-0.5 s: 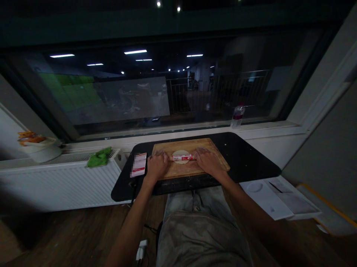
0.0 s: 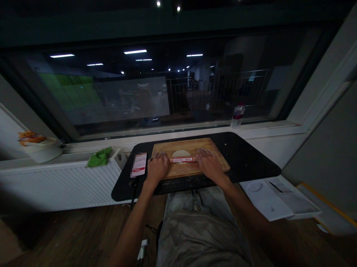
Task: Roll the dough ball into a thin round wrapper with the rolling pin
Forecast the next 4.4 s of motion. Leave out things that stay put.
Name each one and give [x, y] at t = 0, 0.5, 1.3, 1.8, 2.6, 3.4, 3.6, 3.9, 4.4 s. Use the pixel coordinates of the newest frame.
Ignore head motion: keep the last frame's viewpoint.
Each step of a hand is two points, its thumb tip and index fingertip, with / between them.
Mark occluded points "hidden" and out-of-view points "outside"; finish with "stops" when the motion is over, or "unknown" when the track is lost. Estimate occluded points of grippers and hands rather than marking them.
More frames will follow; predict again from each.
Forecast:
wooden rolling pin with red and white label: [182, 160] [182, 161] [181, 153] [181, 152] [181, 154] [181, 153] stops
left hand: [165, 157]/[166, 155] [166, 157]/[166, 155] [169, 153]/[168, 148] [168, 146]/[169, 146] [168, 149]/[170, 148] [169, 152]/[169, 149] [169, 153]/[170, 148] [168, 149]/[170, 148] [167, 145]/[168, 147]
right hand: [197, 155]/[197, 150] [197, 156]/[197, 151] [193, 146]/[194, 147] [193, 142]/[194, 143] [194, 149]/[195, 152] [193, 147]/[195, 150] [193, 146]/[193, 146] [194, 142]/[194, 142] [195, 141]/[196, 145]

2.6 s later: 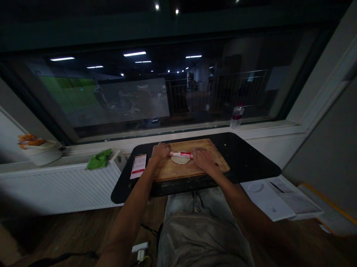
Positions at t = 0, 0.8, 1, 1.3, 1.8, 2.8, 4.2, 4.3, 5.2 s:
right hand: [194, 150]/[195, 153] [192, 148]/[194, 151] [192, 147]/[192, 147] [194, 143]/[194, 143] [195, 142]/[196, 146] [195, 150]/[195, 152] [190, 143]/[192, 146] [189, 143]/[191, 145] [190, 148]/[192, 150]

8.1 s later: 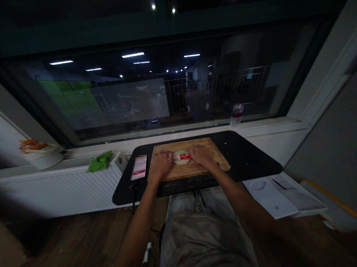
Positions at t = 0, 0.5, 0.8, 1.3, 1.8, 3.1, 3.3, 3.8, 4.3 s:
left hand: [171, 157]/[171, 156] [171, 157]/[172, 154] [171, 154]/[171, 153] [171, 153]/[172, 153] [173, 154]/[172, 152] [173, 150]/[172, 153] [173, 150]/[173, 152] [173, 151]/[171, 154] [176, 149]/[173, 154]
right hand: [190, 149]/[192, 148] [191, 149]/[193, 151] [190, 145]/[191, 144] [184, 141]/[185, 141] [192, 147]/[193, 149] [193, 150]/[195, 152] [193, 151]/[194, 154] [191, 145]/[190, 145] [191, 146]/[192, 147]

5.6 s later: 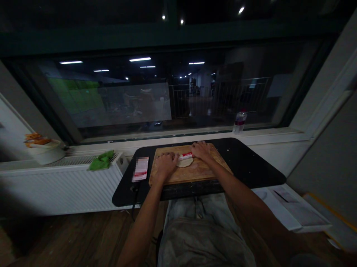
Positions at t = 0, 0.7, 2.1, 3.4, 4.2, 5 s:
wooden rolling pin with red and white label: [184, 156] [184, 159] [185, 159] [185, 157] [185, 160] [185, 164]
right hand: [192, 147]/[193, 148] [195, 153]/[196, 156] [196, 151]/[197, 155] [195, 151]/[196, 153] [196, 158]/[197, 160] [199, 167]/[195, 164]

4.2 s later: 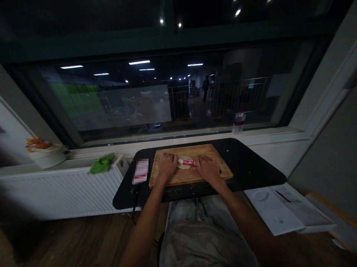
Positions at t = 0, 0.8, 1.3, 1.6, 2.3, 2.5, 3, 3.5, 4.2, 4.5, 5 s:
right hand: [196, 160]/[197, 161] [199, 168]/[195, 166] [198, 172]/[194, 166] [198, 174]/[192, 166] [195, 172]/[191, 167] [194, 170]/[192, 167] [197, 160]/[195, 157] [198, 156]/[195, 152] [198, 144]/[199, 147] [191, 146]/[191, 149] [191, 157]/[188, 155]

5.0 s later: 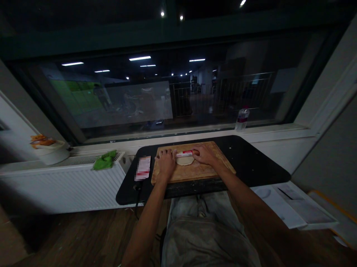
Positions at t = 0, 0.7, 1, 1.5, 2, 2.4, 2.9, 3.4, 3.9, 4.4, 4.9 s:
wooden rolling pin with red and white label: [184, 154] [183, 146] [184, 146] [183, 148] stops
flat round piece of dough: [185, 159] [185, 159] [185, 159] [186, 159] [186, 161] [186, 162] [186, 164] [186, 166] [185, 168] [178, 160] [182, 160]
left hand: [175, 151]/[171, 153] [168, 148]/[159, 143] [179, 155]/[178, 151] [183, 159]/[182, 154] [185, 160]/[181, 154] [186, 161]/[179, 158] [183, 158]/[180, 159] unknown

